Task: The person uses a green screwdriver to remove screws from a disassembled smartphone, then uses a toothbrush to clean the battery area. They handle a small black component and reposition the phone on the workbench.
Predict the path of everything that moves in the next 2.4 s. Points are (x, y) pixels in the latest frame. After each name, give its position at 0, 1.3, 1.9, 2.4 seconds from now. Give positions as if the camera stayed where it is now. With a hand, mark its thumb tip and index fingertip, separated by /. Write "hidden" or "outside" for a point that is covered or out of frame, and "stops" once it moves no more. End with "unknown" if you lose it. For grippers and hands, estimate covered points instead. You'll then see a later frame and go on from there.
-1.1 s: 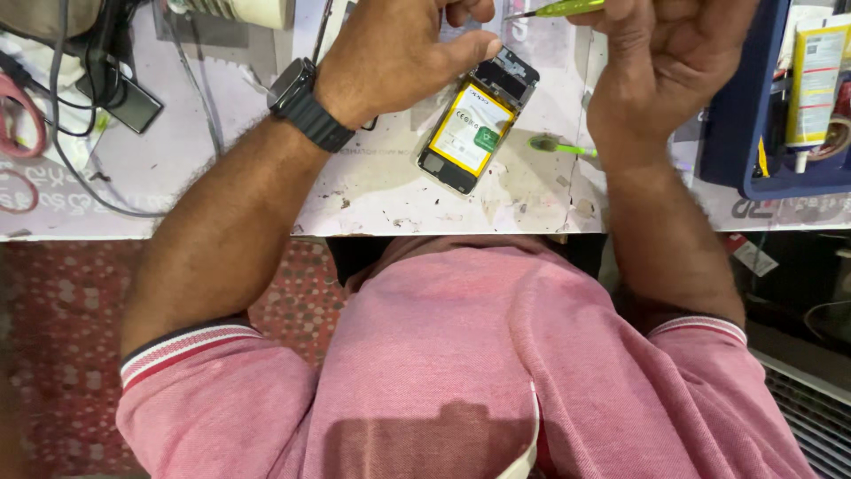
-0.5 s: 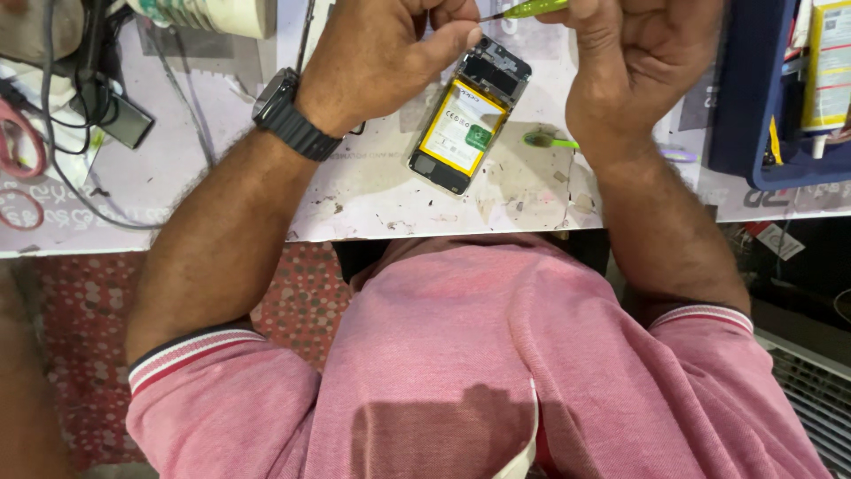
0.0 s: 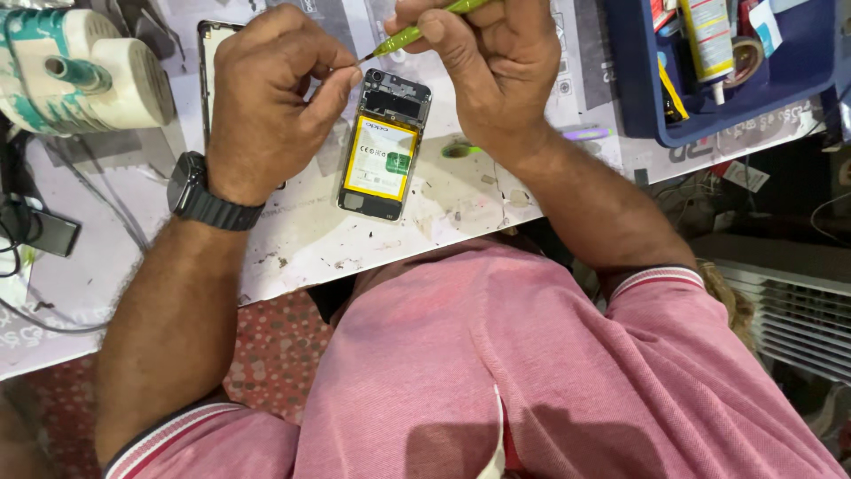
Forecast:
green screwdriver: (418, 31) (490, 75) (483, 75) (479, 74)
left hand: (344, 74)/(342, 78) (381, 134)/(385, 95) stops
right hand: (437, 19)/outside (484, 68)/(505, 36) (476, 70)/(490, 37) (468, 72)/(480, 35)

